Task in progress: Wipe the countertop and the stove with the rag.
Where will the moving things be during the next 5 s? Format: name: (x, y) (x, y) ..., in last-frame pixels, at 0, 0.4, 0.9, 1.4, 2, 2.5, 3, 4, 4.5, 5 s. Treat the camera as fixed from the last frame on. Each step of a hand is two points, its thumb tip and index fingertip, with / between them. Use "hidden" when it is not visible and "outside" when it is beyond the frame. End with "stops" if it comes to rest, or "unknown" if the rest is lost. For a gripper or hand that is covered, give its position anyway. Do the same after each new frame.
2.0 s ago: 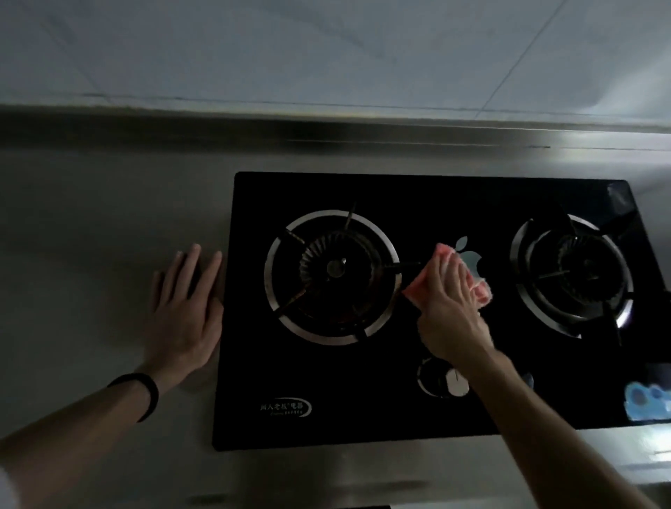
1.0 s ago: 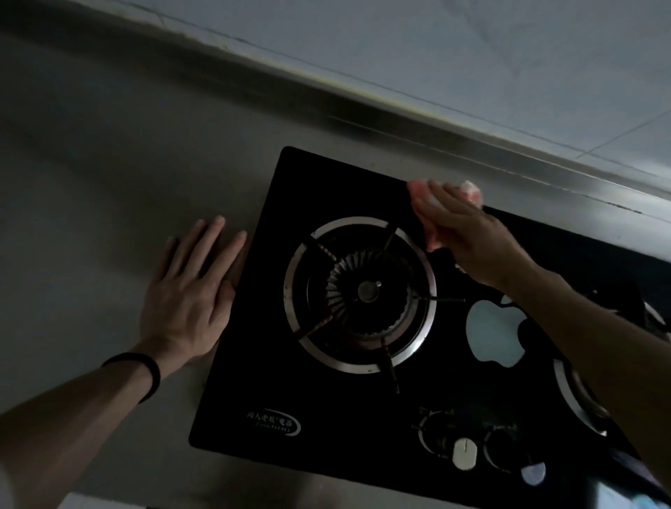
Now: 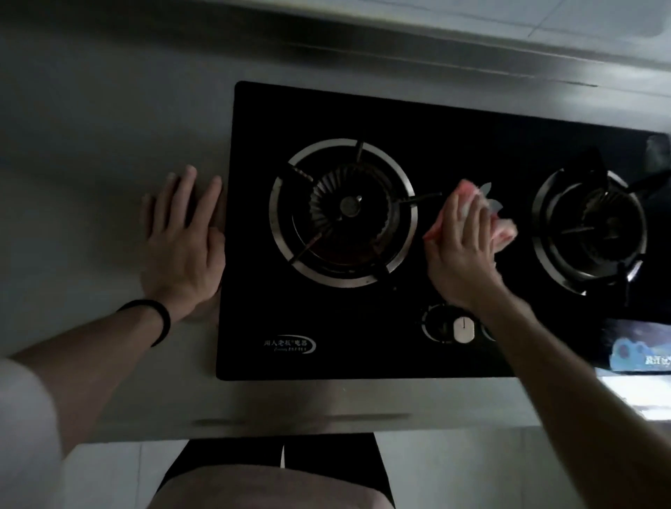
pink and white rag: (470, 218) (407, 294) (261, 407) (472, 413) (480, 415) (513, 410) (517, 397) (491, 343) (517, 369) (551, 372)
left hand: (211, 228)/(209, 178) (211, 230)/(210, 179) (219, 276)/(223, 219) (360, 368)/(371, 314) (352, 360)/(368, 313) (420, 344)/(415, 297) (416, 343)/(412, 297) stops
right hand: (428, 240)/(457, 198) (374, 307)/(401, 266) (237, 463)/(225, 404) (442, 425)/(465, 385) (452, 433)/(467, 389) (489, 433)/(507, 389) (500, 427)/(518, 380) (472, 375)/(466, 327) (478, 389)/(503, 347) (523, 391)/(539, 350)

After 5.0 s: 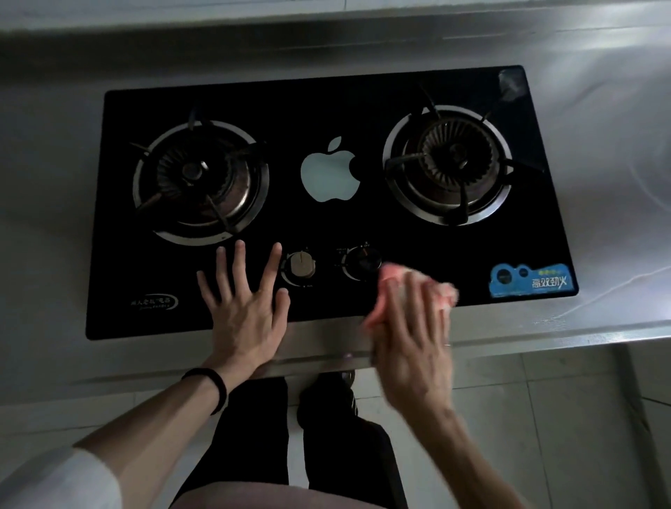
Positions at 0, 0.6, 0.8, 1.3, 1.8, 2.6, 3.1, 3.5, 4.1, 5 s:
pink and white rag: (411, 299) (423, 289) (421, 252) (331, 166) (332, 125) (456, 264) (359, 326) (520, 317) (546, 320) (576, 179)
left hand: (280, 289)/(272, 246) (279, 290)/(271, 247) (283, 290)/(273, 248) (294, 291)/(282, 245) (294, 290)/(281, 244) (294, 293)/(282, 247) (319, 292)/(299, 237) (472, 295)/(468, 239) (466, 289)/(455, 236) (465, 289)/(450, 242)
right hand: (382, 321)/(401, 281) (398, 326)/(416, 272) (406, 273)/(402, 232) (325, 186)/(311, 149) (309, 151)/(306, 106) (449, 271)/(462, 243) (331, 364)/(345, 319) (489, 349)/(514, 310) (507, 338)/(544, 310) (548, 193)/(561, 161)

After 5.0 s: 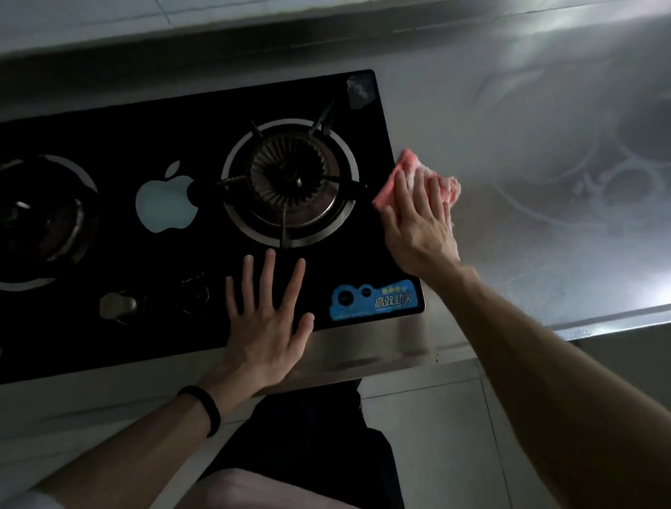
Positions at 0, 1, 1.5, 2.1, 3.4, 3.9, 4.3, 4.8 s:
pink and white rag: (417, 189) (467, 243) (504, 273) (465, 152) (407, 58) (488, 285) (598, 269) (453, 303)
left hand: (310, 313)/(298, 264) (411, 220)/(394, 172) (412, 199)/(387, 157) (406, 203)/(387, 159) stops
right hand: (389, 206)/(406, 170) (441, 274)/(442, 235) (489, 308)/(474, 268) (444, 179)/(432, 146) (383, 81)/(376, 52) (463, 326)/(458, 275) (575, 295)/(573, 257) (424, 335)/(428, 287)

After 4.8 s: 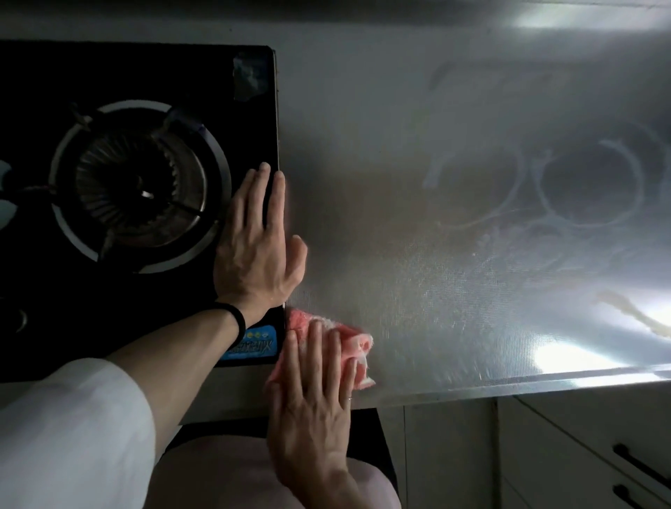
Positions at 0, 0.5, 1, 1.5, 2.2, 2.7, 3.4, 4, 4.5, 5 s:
pink and white rag: (322, 352) (507, 352) (438, 258) (451, 44) (453, 110) (445, 244) (487, 71) (511, 191) (520, 140) (546, 282)
left hand: (291, 233)/(271, 173) (292, 233)/(271, 172) (293, 234)/(272, 174) (365, 212)/(356, 157) (369, 212)/(356, 157) (367, 214)/(357, 156) stops
right hand: (282, 383)/(298, 331) (474, 369)/(506, 331) (402, 282)/(415, 237) (410, 72)/(418, 27) (415, 141)/(414, 98) (406, 269)/(401, 222) (447, 98)/(456, 54) (467, 216)/(468, 176) (479, 162)/(486, 119) (506, 297)/(527, 258)

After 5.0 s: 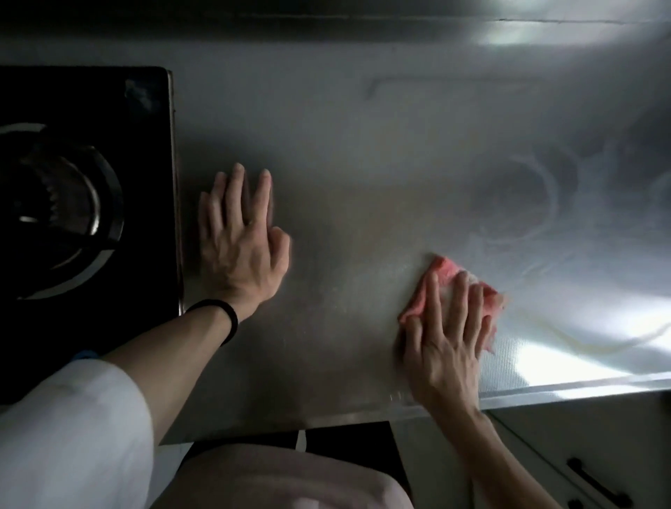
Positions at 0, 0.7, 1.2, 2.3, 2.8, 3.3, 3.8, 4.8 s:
pink and white rag: (453, 301) (395, 336) (495, 348) (499, 317) (516, 53) (516, 289) (531, 90) (417, 354)
left hand: (274, 231)/(257, 171) (273, 228)/(258, 174) (381, 198)/(367, 148) (378, 201)/(370, 145) (378, 199)/(370, 145) (380, 199)/(369, 146) (379, 198)/(369, 146) (384, 200)/(372, 149)
right hand: (414, 317)/(437, 276) (353, 364)/(362, 318) (458, 378)/(467, 329) (460, 350)/(458, 300) (474, 81)/(484, 39) (480, 320)/(475, 280) (487, 111)/(500, 71) (385, 388)/(387, 341)

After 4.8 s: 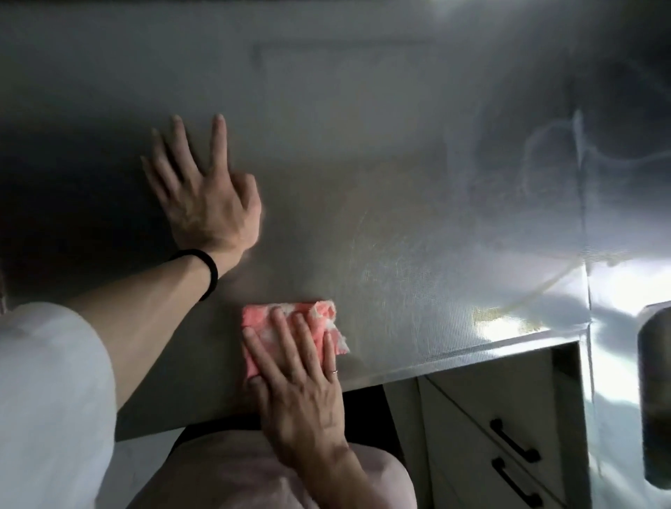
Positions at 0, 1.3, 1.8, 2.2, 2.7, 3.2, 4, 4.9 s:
pink and white rag: (292, 338) (466, 289) (460, 9) (469, 273) (429, 8) (480, 7) (538, 271) (548, 266)
left hand: (236, 177)/(213, 120) (338, 167)/(322, 112) (337, 167)/(319, 110) (337, 169)/(317, 110) (340, 170)/(317, 114) (340, 168)/(318, 111) (341, 169)/(319, 109) (340, 164)/(320, 108)
right hand: (257, 377)/(255, 328) (430, 323)/(436, 276) (421, 29)/outside (440, 300)/(433, 264) (388, 47)/outside (444, 33)/outside (506, 293)/(504, 262) (516, 291)/(525, 252)

